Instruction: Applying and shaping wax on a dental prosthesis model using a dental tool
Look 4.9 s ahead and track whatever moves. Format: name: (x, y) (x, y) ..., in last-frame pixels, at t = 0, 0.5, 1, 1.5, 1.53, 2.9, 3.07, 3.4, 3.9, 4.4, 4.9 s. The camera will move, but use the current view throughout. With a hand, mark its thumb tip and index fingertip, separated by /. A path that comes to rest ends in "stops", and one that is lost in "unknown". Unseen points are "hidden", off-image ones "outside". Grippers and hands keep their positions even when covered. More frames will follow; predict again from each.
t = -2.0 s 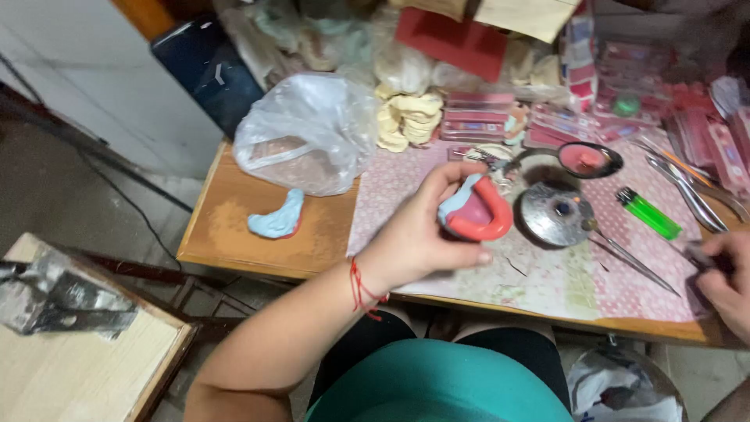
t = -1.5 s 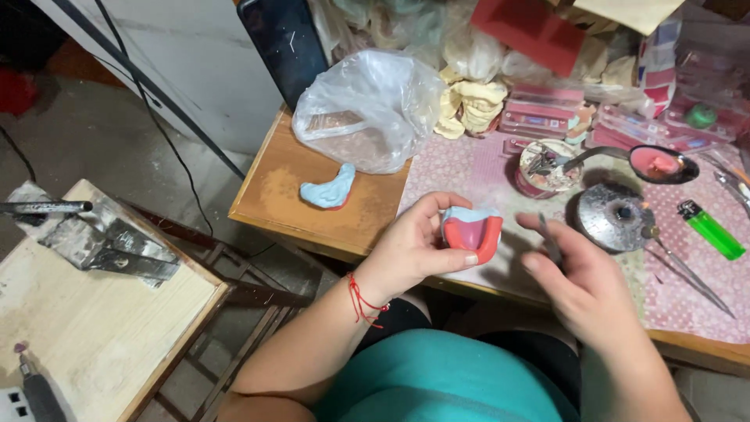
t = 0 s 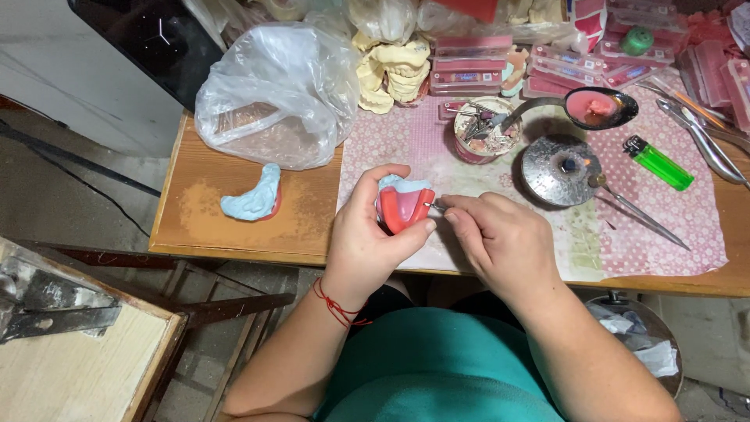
blue dental model with red wax rim: (405, 203) (404, 203) (406, 206) (406, 208) (406, 208) (376, 198) (376, 197) (375, 198) (378, 203) (391, 200) (407, 207)
metal wax carving knife: (438, 206) (437, 206) (436, 205) (436, 205) (436, 205) (469, 203) (466, 207) (459, 212) (695, 101) (719, 102) (433, 203)
left hand: (430, 231)/(407, 179) (427, 233)/(407, 185) (427, 234)/(406, 185) (426, 234)/(404, 186) (426, 234)/(404, 186) (407, 221)/(379, 171) (408, 219)/(379, 169) (405, 221)/(377, 170) (404, 226)/(380, 178) (396, 225)/(383, 177) (409, 221)/(411, 170)
right hand: (452, 212)/(446, 205) (448, 208)/(443, 204) (447, 206)/(441, 200) (445, 206)/(441, 200) (445, 206)/(441, 200) (474, 217)/(473, 203) (483, 222)/(472, 210) (457, 217)/(452, 196) (644, 100)/(651, 81) (677, 107)/(684, 86) (447, 214)/(445, 190)

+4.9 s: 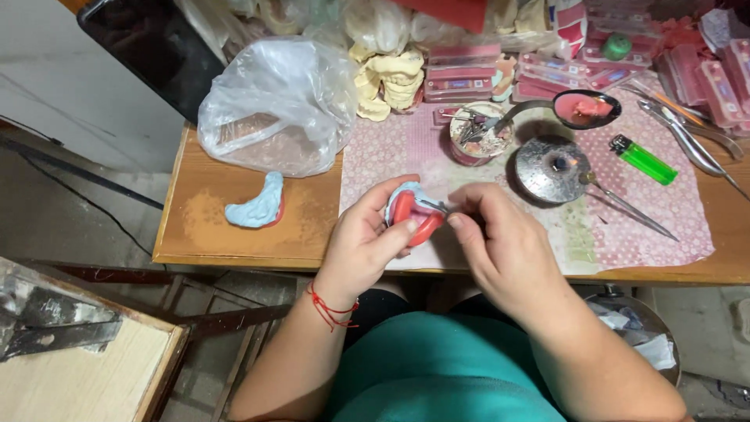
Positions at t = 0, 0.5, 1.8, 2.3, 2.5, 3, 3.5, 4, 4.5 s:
blue dental model with red wax rim: (414, 212) (413, 213) (410, 207) (413, 208) (414, 209) (408, 210) (405, 210) (407, 209) (402, 197)
metal wax carving knife: (439, 207) (430, 213) (429, 205) (429, 202) (429, 202) (525, 182) (620, 106) (632, 116) (632, 184)
left hand: (416, 225)/(416, 176) (420, 223)/(418, 180) (420, 223)/(406, 181) (420, 225)/(401, 178) (421, 224)/(405, 178) (408, 223)/(400, 177) (405, 224)/(397, 177) (408, 226)/(397, 177) (412, 236)/(389, 172)
right hand: (453, 217)/(450, 194) (443, 217)/(452, 220) (438, 207)/(442, 213) (439, 205)/(443, 211) (439, 203)/(443, 212) (520, 191)/(515, 182) (648, 130)/(638, 94) (647, 142)/(627, 103) (644, 186)/(639, 177)

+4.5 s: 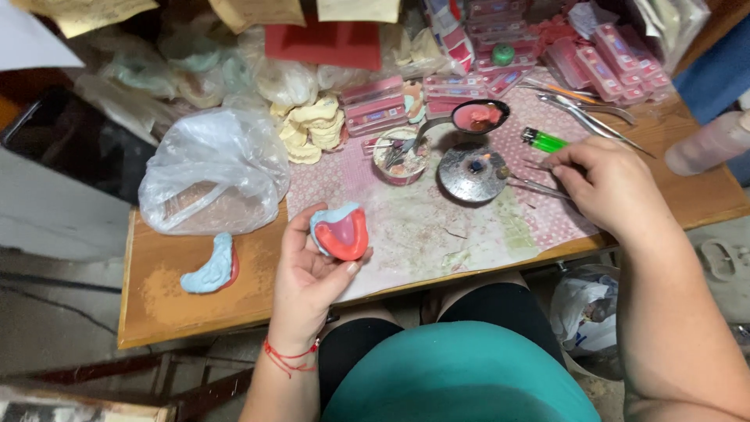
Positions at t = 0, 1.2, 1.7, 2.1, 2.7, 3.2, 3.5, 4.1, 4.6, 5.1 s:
blue dental model with red wax rim: (340, 231) (370, 236) (364, 240) (362, 224) stops
metal wax carving knife: (548, 169) (561, 169) (546, 187) (407, 215) (387, 212) (385, 210) (384, 211) (385, 217) (386, 223) (390, 228)
left hand: (357, 265)/(324, 211) (392, 274)/(377, 198) (384, 272)/(373, 213) (364, 254)/(376, 195) (360, 246)/(370, 195) stops
right hand: (559, 169)/(552, 162) (586, 181)/(569, 165) (564, 182)/(565, 163) (423, 230)/(412, 217) (410, 223)/(397, 216) (408, 221)/(395, 213) (411, 220)/(396, 214) (402, 222)/(402, 225) (405, 229)/(405, 229) (406, 235)/(401, 229)

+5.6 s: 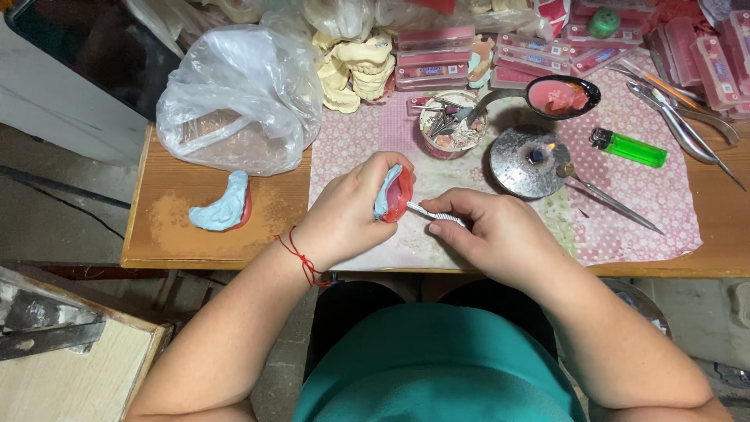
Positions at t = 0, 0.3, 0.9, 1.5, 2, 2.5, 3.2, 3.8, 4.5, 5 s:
blue dental model with red wax rim: (394, 193) (395, 195) (403, 193) (404, 186) (387, 176) (364, 168) (347, 157) (350, 170) (374, 172) (396, 190)
metal wax carving knife: (437, 216) (434, 211) (435, 211) (432, 214) (464, 189) (414, 214) (468, 207) (481, 227) outside (441, 204)
thin strip of red wax: hidden hidden hidden hidden (413, 219) (423, 222) (436, 227) hidden hidden hidden
left hand: (385, 216)/(409, 161) (390, 213)/(409, 161) (403, 190)/(415, 160) (403, 182)/(412, 151) (402, 209)/(408, 145) (379, 190)/(365, 128) (361, 182)/(340, 118) (371, 192)/(348, 128) (390, 208)/(383, 142) (399, 230)/(411, 163)
right hand: (433, 225)/(426, 209) (434, 220)/(424, 205) (439, 221)/(426, 213) (441, 222)/(428, 215) (460, 205)/(463, 205) (409, 228)/(407, 211) (454, 214)/(444, 202) (484, 234)/(474, 217) outside (422, 230)/(419, 185)

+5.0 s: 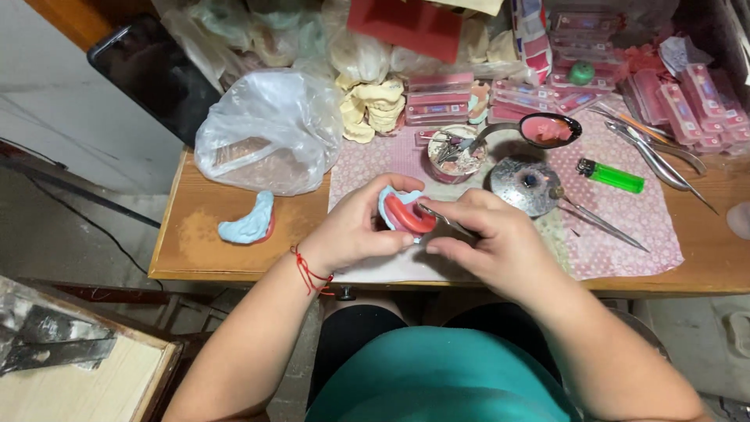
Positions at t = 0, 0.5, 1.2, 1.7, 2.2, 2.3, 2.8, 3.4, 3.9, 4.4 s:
blue dental model with red wax rim: (407, 211) (401, 206) (413, 202) (409, 214) (415, 217) (417, 220) (420, 223) (421, 224) (419, 222) (417, 217)
metal wax carving knife: (448, 222) (443, 219) (442, 214) (451, 203) (438, 202) (436, 203) (435, 210) (435, 210) (437, 215) (439, 219)
left hand: (410, 245)/(420, 188) (420, 252)/(414, 180) (412, 224)/(419, 161) (416, 250)/(411, 180) (420, 249)/(418, 186) (420, 249)/(418, 186) (417, 251)/(423, 193) (416, 251)/(424, 193) (418, 253)/(424, 192) (421, 250)/(419, 187)
right hand: (431, 245)/(428, 205) (415, 233)/(417, 206) (421, 228)/(417, 216) (460, 201)/(433, 206) (432, 248)/(443, 213) (428, 260)/(455, 218) (427, 256)/(465, 228) (427, 258)/(471, 226) (427, 250)/(473, 231) (426, 244)/(472, 232)

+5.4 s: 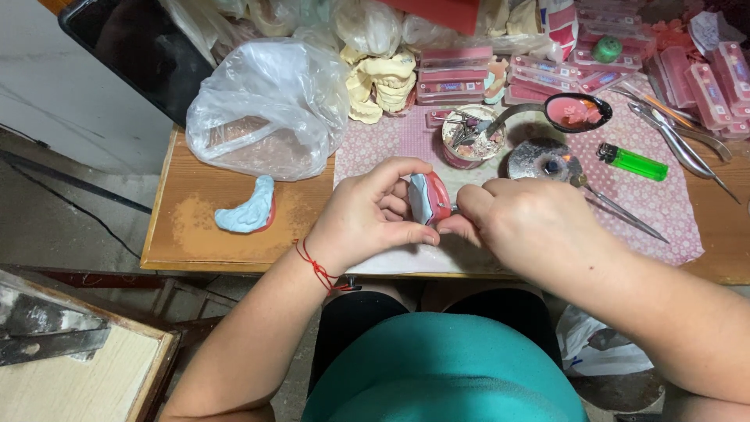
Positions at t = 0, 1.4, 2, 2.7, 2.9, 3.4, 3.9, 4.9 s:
blue dental model with red wax rim: (429, 198) (434, 201) (430, 197) (425, 193) (425, 192) (421, 184) (416, 179) (411, 170)
metal wax carving knife: (454, 209) (457, 202) (452, 203) (445, 194) (444, 195) (439, 199) (435, 199) (445, 179)
left hand: (439, 242)/(430, 169) (436, 245)/(435, 181) (434, 236)/(428, 177) (429, 214)/(424, 181) (427, 211)/(422, 180) (426, 204)/(419, 175) (418, 195)/(413, 166) (418, 197)/(404, 159)
right hand: (448, 222)/(483, 216) (446, 229)/(487, 211) (443, 217)/(486, 211) (428, 230)/(477, 202) (427, 229)/(472, 202) (424, 223)/(468, 209) (423, 213)/(462, 210) (423, 203)/(440, 174)

